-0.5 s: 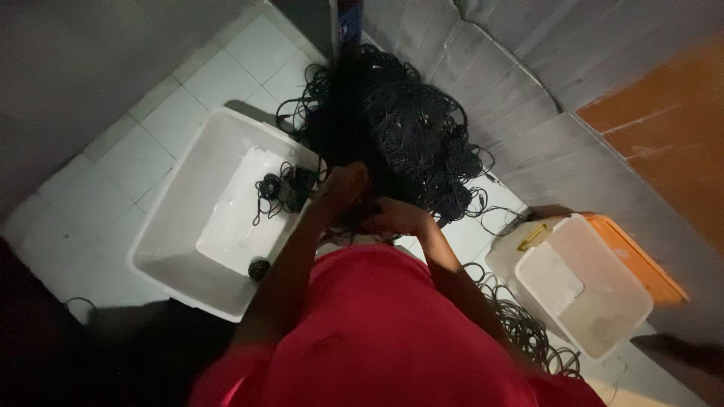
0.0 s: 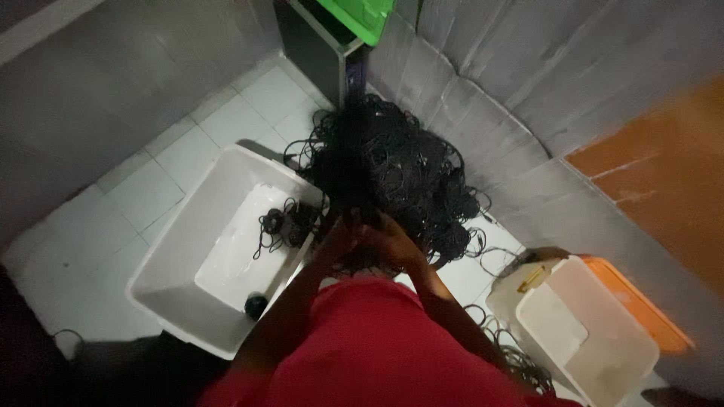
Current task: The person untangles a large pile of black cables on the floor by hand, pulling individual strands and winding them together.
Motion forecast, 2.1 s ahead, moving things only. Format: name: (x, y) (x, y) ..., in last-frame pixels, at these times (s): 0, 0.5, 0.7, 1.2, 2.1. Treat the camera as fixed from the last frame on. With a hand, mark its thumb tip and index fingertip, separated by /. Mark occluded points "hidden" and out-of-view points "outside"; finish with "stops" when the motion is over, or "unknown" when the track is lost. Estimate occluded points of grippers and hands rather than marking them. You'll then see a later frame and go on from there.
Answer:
small black cable bundle: (368, 218) (356, 214) (353, 212) (342, 211) (361, 213)
left hand: (364, 232)/(362, 228) (358, 223)/(357, 218) (358, 221)/(357, 215) (356, 218)/(356, 211) (364, 211)/(366, 199)
right hand: (362, 230)/(357, 215) (346, 229)/(346, 219) (347, 226)/(345, 217) (337, 229)/(333, 214) (346, 223)/(348, 214)

